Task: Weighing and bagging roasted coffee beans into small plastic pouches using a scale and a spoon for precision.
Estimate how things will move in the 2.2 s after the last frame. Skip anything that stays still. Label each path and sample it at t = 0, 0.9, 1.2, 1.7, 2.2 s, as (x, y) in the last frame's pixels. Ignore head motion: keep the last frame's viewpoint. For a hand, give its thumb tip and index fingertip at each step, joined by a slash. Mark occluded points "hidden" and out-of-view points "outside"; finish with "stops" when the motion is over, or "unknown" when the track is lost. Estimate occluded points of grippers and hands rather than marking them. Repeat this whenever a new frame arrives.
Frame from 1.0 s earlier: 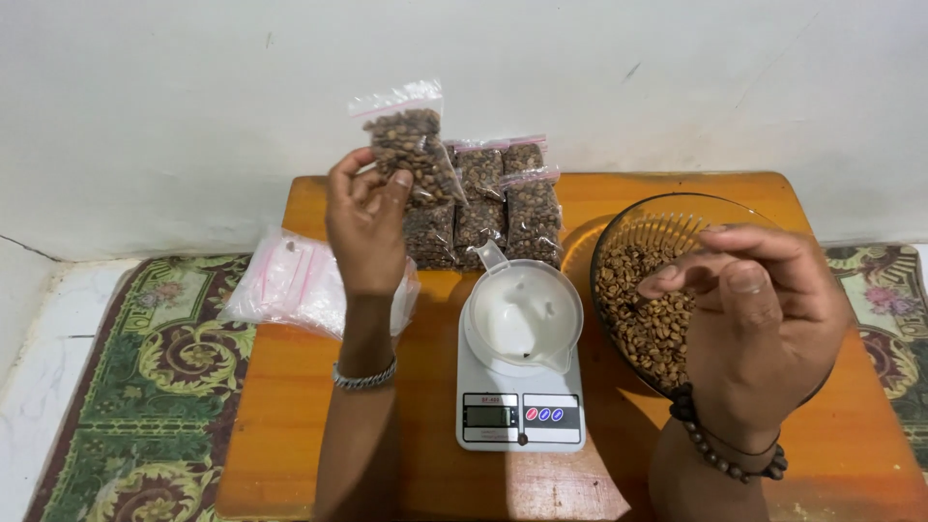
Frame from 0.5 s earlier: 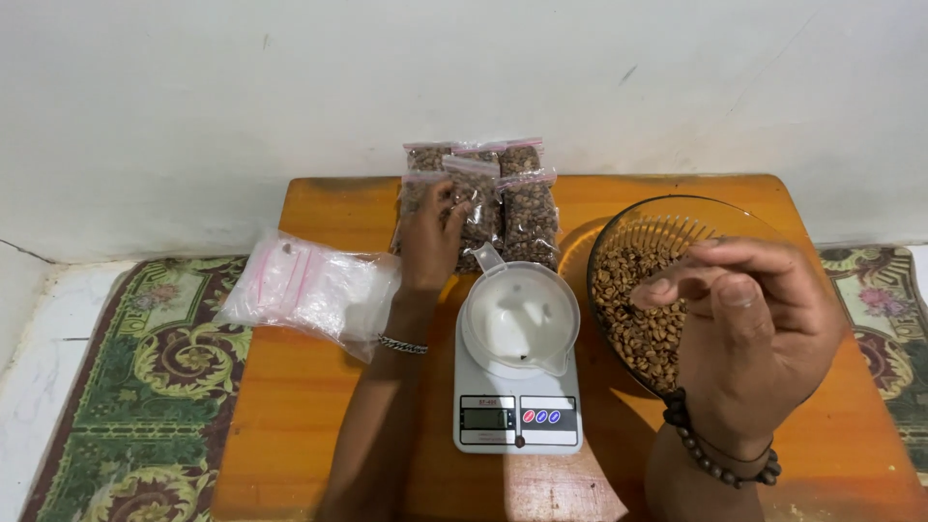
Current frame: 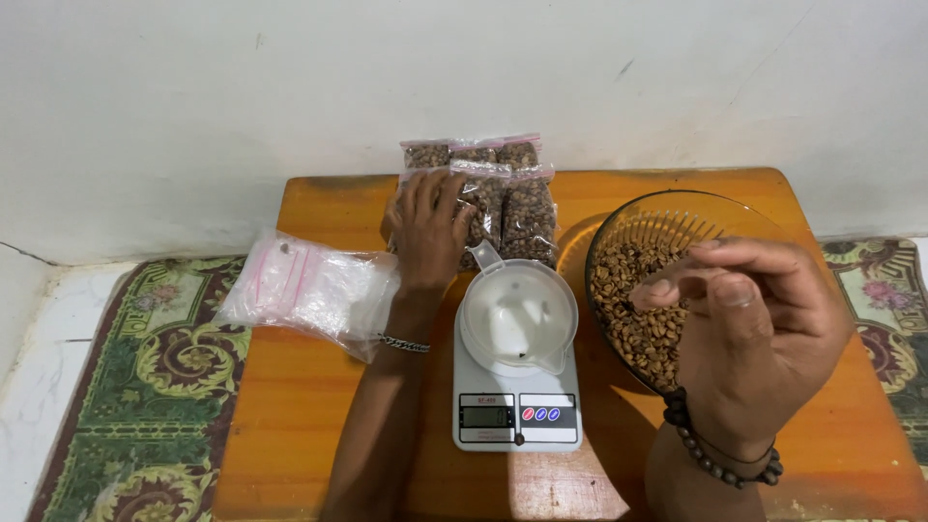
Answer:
left hand: (472, 212)/(463, 177) (435, 210)/(434, 180) (426, 195)/(410, 160) (520, 268)/(531, 239) (480, 285)/(493, 278)
right hand: (731, 276)/(718, 255) (758, 255)/(754, 233) (729, 243)/(728, 232) (635, 296)/(649, 269) (640, 270)/(680, 311)

